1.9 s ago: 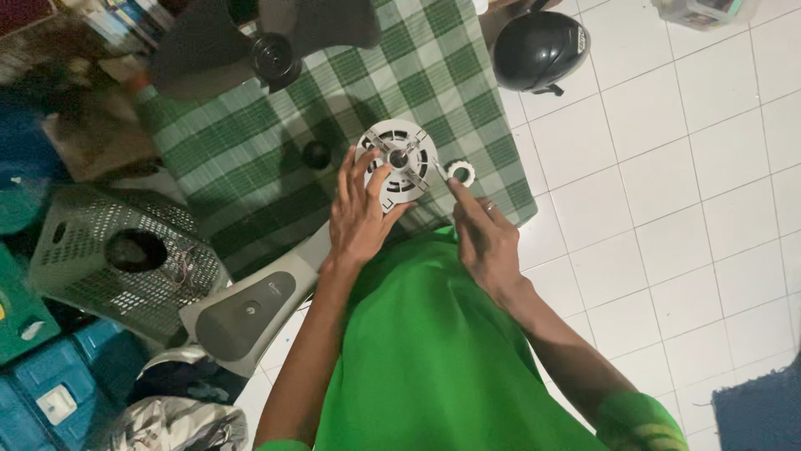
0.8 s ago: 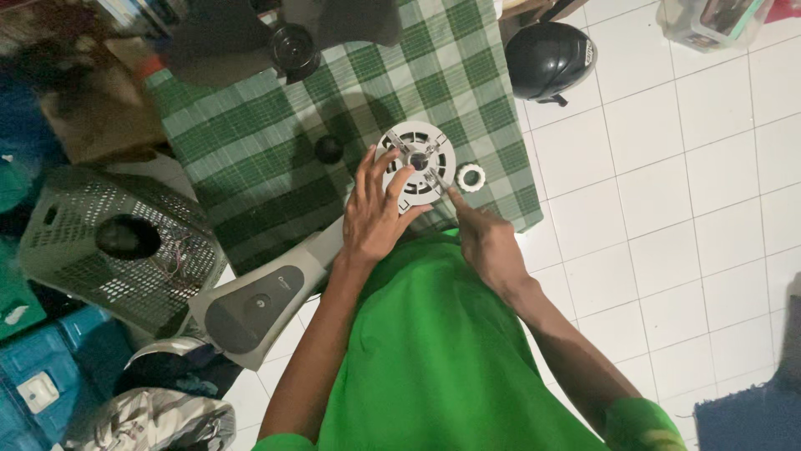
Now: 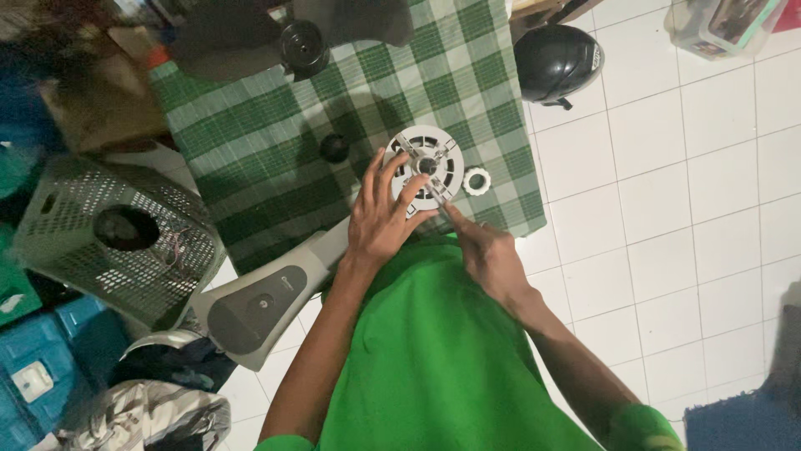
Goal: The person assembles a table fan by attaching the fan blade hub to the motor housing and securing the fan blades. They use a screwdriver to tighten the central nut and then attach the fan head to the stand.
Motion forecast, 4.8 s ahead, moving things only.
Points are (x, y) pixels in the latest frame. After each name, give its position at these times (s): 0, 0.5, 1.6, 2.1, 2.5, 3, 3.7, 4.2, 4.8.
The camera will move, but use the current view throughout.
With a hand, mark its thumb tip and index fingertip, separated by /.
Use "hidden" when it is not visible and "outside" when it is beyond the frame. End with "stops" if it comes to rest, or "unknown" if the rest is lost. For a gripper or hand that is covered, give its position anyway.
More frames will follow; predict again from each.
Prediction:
screwdriver with dark handle: (443, 204) (477, 193) (469, 185) (454, 183) (468, 175) (457, 176) (447, 177) (459, 171) (453, 183)
left hand: (432, 213)/(424, 174) (434, 212)/(431, 181) (434, 211)/(433, 184) (435, 213)/(431, 182) (437, 215)/(434, 182) (438, 211)/(433, 183) (435, 210)/(433, 182) (431, 209)/(430, 181) (435, 213)/(400, 157)
right hand: (467, 239)/(451, 205) (516, 222)/(481, 191) (509, 193)/(465, 177) (478, 179)/(486, 189) (513, 191)/(459, 165) (487, 184)/(479, 144) (467, 178)/(444, 112) (468, 167)/(464, 103) (465, 195)/(442, 134)

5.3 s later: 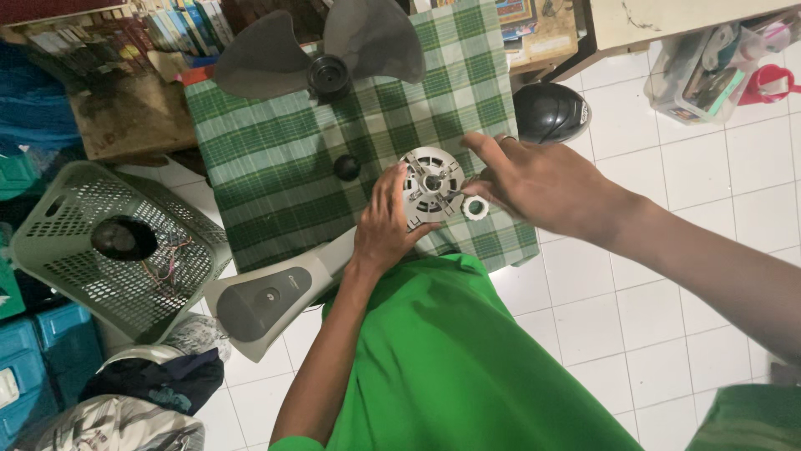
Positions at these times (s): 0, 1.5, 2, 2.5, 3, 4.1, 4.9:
right hand: (477, 196)/(477, 138) (478, 207)/(460, 147) (487, 204)/(478, 156) (476, 198)/(469, 146) (477, 205)/(461, 149) (477, 197)/(467, 150) (480, 210)/(485, 185)

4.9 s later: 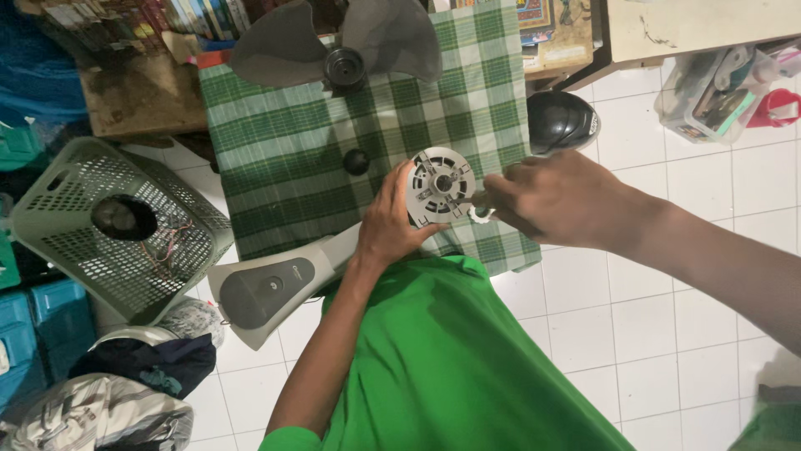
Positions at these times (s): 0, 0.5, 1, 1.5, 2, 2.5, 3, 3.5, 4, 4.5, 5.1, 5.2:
screwdriver with dark handle: (481, 199) (468, 204) (455, 195) (447, 199) (448, 195) (453, 184) (493, 201) (501, 165) (487, 157) (481, 157) stops
white plastic ring nut: (482, 212) (482, 212) (482, 212) (482, 212) (482, 212) (482, 212) (482, 212) (482, 212) (482, 212) (483, 213) (497, 174) (478, 176)
right hand: (493, 214)/(499, 189) (516, 211)/(487, 188) (508, 213)/(506, 191) (512, 226)/(505, 201) (506, 220)/(492, 201) (493, 197)/(499, 183) (530, 219)/(516, 204) (498, 187)/(505, 166) (503, 201)/(511, 185) (467, 230)/(493, 209) (482, 201)/(502, 162) (466, 204)/(485, 160)

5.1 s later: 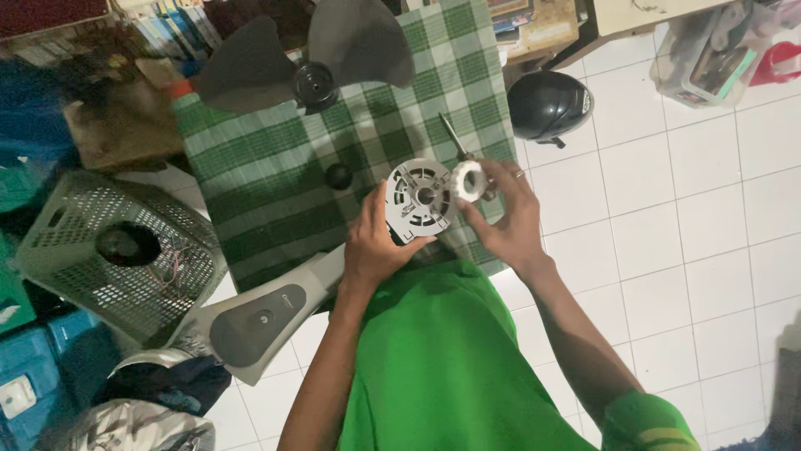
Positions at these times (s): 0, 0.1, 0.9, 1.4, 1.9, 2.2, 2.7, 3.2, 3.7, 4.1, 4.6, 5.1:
white plastic ring nut: (469, 182) (448, 188) (427, 198) (425, 199) stops
right hand: (463, 204)/(479, 163) (445, 211)/(461, 164) (426, 220)/(435, 176) (430, 224)/(427, 176) (414, 215)/(432, 179) (422, 218)/(425, 180) (421, 227)/(426, 168) (421, 220)/(434, 180) (424, 223)/(425, 178) (426, 223)/(420, 180) stops

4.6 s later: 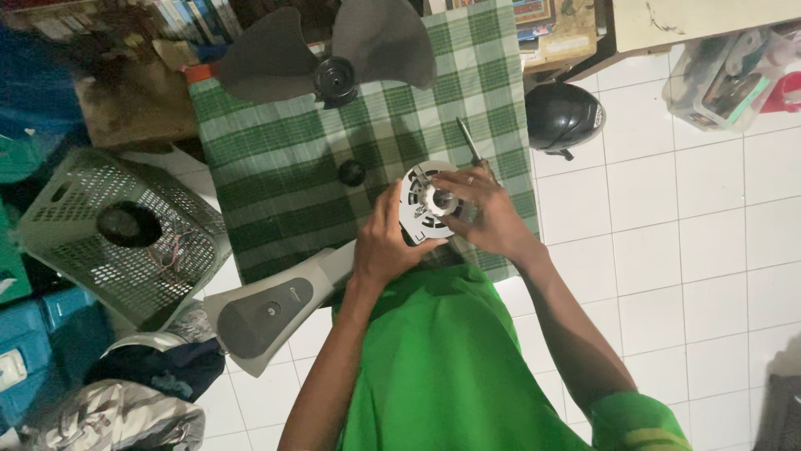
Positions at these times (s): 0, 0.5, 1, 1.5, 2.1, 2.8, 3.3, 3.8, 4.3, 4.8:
left hand: (445, 242)/(398, 179) (446, 242)/(399, 180) (440, 242)/(398, 179) (446, 243)/(401, 178) (443, 215)/(429, 182) (456, 218)/(436, 203) (452, 216)/(432, 181) stops
right hand: (446, 221)/(435, 181) (445, 223)/(436, 179) (433, 223)/(448, 181) (438, 226)/(443, 178) (451, 218)/(448, 176) (455, 194)/(451, 183) (451, 188)/(452, 186) (454, 191)/(454, 183) stops

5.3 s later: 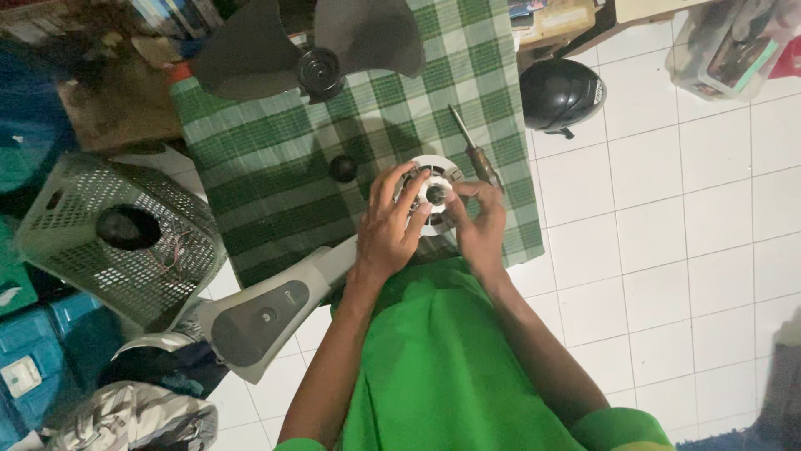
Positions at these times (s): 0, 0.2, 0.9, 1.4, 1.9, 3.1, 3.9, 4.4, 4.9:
left hand: (428, 207)/(426, 173) (441, 211)/(421, 178) (446, 213)/(422, 174) (450, 212)/(424, 174) (419, 204)/(419, 176) (443, 211)/(419, 182) (445, 210)/(419, 183) (445, 215)/(420, 187) (435, 208)/(420, 173)
right hand: (449, 196)/(453, 191) (449, 186)/(447, 175) (440, 181)/(437, 170) (441, 182)/(439, 171) (450, 193)/(455, 194) (453, 183)/(450, 175) (452, 185)/(449, 175) (453, 185)/(450, 177) (451, 194)/(451, 179)

